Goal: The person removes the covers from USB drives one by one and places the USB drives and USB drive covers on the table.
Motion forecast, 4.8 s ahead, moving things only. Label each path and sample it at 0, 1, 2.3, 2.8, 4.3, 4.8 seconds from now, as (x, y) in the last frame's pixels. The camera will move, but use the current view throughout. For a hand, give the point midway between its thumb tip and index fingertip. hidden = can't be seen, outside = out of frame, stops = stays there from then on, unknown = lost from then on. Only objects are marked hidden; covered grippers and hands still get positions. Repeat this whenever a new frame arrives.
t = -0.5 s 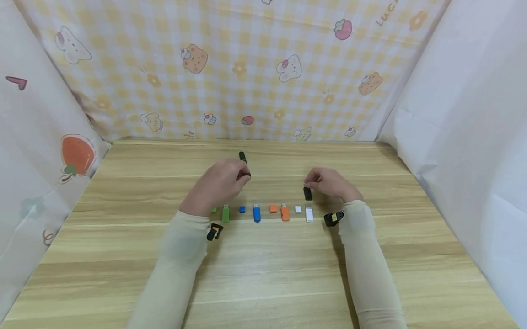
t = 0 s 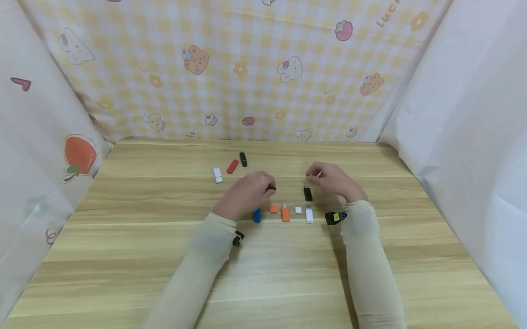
black square USB cap: (273, 188) hidden (299, 195) stops
left hand: (271, 193) (298, 195) (294, 191) (277, 179) (242, 169) (241, 168)
right hand: (305, 178) (306, 175) (308, 176) (302, 176) (277, 175) (271, 169)

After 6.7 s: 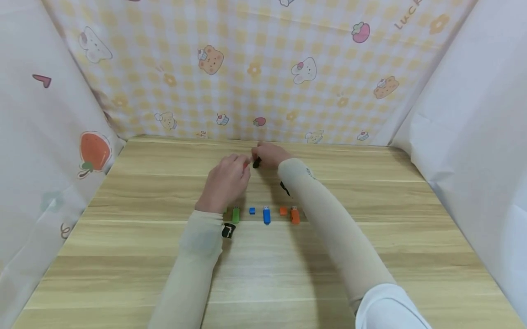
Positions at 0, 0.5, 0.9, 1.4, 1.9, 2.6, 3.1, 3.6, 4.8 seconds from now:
black rounded USB drive: (258, 161) (261, 163) (263, 163) (270, 160) (277, 165) (282, 174) (283, 178) (283, 179) (295, 171)
black rounded USB cap: (255, 165) (255, 164) (257, 163) (263, 160) (270, 164) (273, 175) (273, 178) (273, 178) (261, 171)
left hand: (246, 167) (246, 166) (247, 166) (250, 167) (260, 170) (271, 176) (270, 179) (271, 180) (259, 174)
right hand: (253, 162) (259, 163) (262, 163) (267, 162) (275, 167) (278, 176) (276, 182) (278, 183) (291, 173)

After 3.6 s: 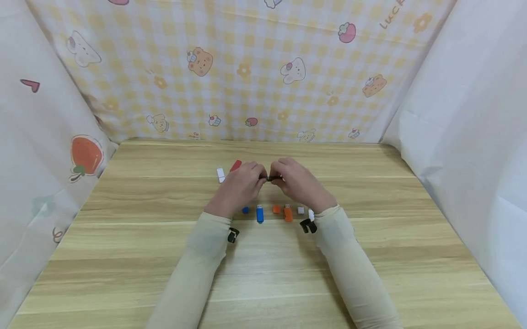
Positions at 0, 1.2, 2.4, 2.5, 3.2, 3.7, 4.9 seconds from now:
black rounded USB drive: (274, 178) (286, 170) (284, 191) stops
black rounded USB cap: (263, 177) (251, 170) (258, 174) (258, 174) (259, 175) (260, 175) (268, 181)
left hand: (262, 180) (250, 173) (256, 177) (257, 178) (258, 178) (258, 179) (265, 183)
right hand: (269, 182) (282, 172) (281, 186) (281, 187) (282, 187) (282, 187) (282, 170)

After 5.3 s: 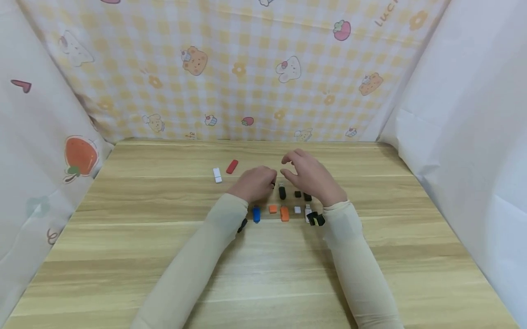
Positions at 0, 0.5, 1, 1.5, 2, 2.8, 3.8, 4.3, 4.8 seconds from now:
white USB cap: (218, 179) (218, 179) (218, 179) (218, 179) (218, 179) (218, 179) (223, 177) (222, 179) (229, 177)
left hand: (270, 185) (273, 187) (273, 186) (274, 183) (263, 164) (215, 165) (212, 178) (212, 179) (219, 177)

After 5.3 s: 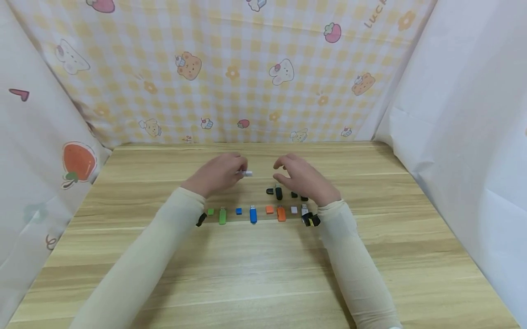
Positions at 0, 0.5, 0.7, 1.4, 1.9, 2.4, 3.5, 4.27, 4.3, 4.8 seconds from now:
white USB drive: (243, 174) (254, 176) (256, 177) (256, 178) (253, 182) stops
white USB cap: (249, 174) (260, 176) (262, 177) (262, 178) (261, 182) stops
left hand: (241, 175) (250, 178) (252, 179) (253, 180) (252, 185) stops
right hand: (272, 173) (261, 177) (258, 179) (256, 181) (257, 186) stops

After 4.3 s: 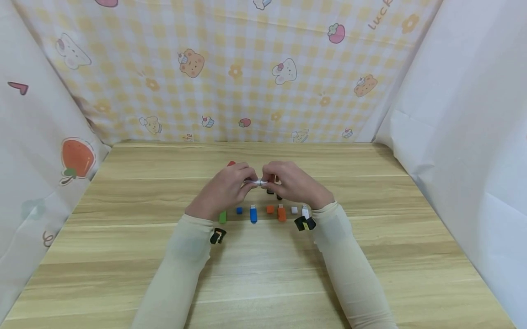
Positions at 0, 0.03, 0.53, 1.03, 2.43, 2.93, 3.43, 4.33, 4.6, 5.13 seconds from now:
white USB drive: (255, 183) (255, 183) (256, 182) (209, 165) (227, 167) (227, 168) (228, 170) (228, 170) (228, 170) (239, 175)
white USB cap: (263, 183) (263, 183) (263, 182) (310, 166) (252, 183) hidden hidden (236, 192) stops
left hand: (254, 186) (253, 186) (254, 185) (202, 170) (223, 171) (224, 172) (225, 173) (225, 174) (225, 174) (235, 178)
right hand: (261, 187) (261, 187) (261, 187) (305, 172) (250, 185) (251, 188) (239, 191) (230, 190) (231, 190) (246, 169)

